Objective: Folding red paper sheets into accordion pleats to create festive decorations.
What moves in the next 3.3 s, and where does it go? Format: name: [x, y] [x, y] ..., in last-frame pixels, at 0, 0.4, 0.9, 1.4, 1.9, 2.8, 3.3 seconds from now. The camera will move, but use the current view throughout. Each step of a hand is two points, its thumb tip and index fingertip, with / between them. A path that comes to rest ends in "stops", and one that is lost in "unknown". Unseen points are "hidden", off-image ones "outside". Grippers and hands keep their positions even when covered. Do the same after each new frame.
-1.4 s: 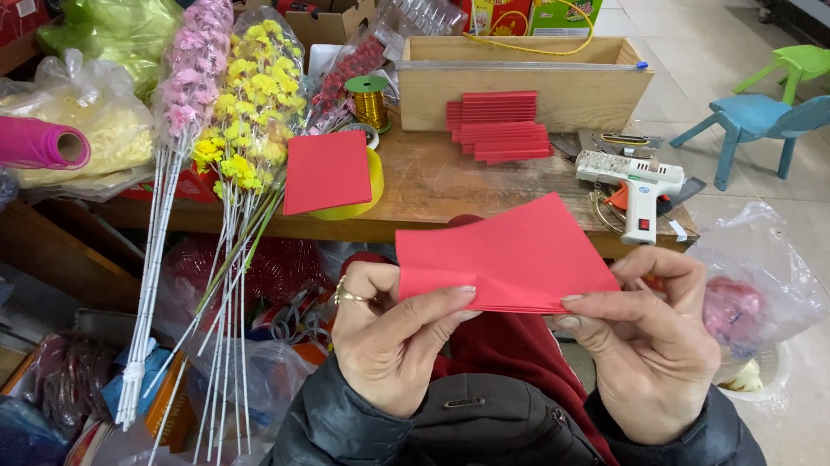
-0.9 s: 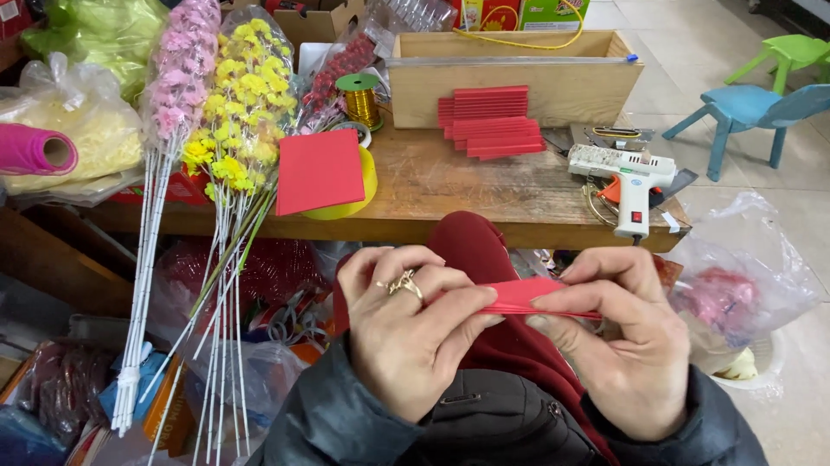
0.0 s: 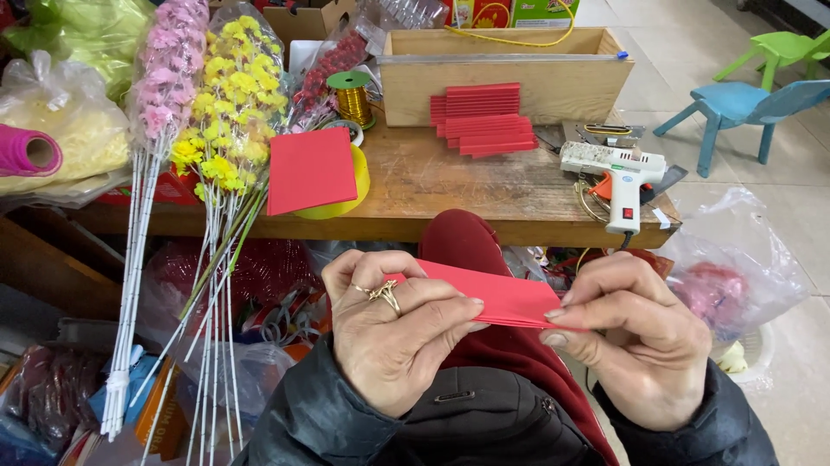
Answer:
red paper sheet: [493, 298] [470, 306] [457, 305] [464, 319] [480, 327] [486, 329] [483, 338]
left hand: [486, 315]/[481, 306] [470, 326]/[457, 280] [442, 314]/[428, 300] [467, 326]/[458, 312] [480, 337]/[466, 325] [481, 344]/[470, 336] [481, 349]/[464, 341]
right hand: [548, 335]/[557, 318] [547, 322]/[548, 300] [522, 314]/[523, 295] [497, 321]/[496, 306] [499, 335]/[496, 317] [495, 333]/[485, 320] [487, 342]/[477, 331]

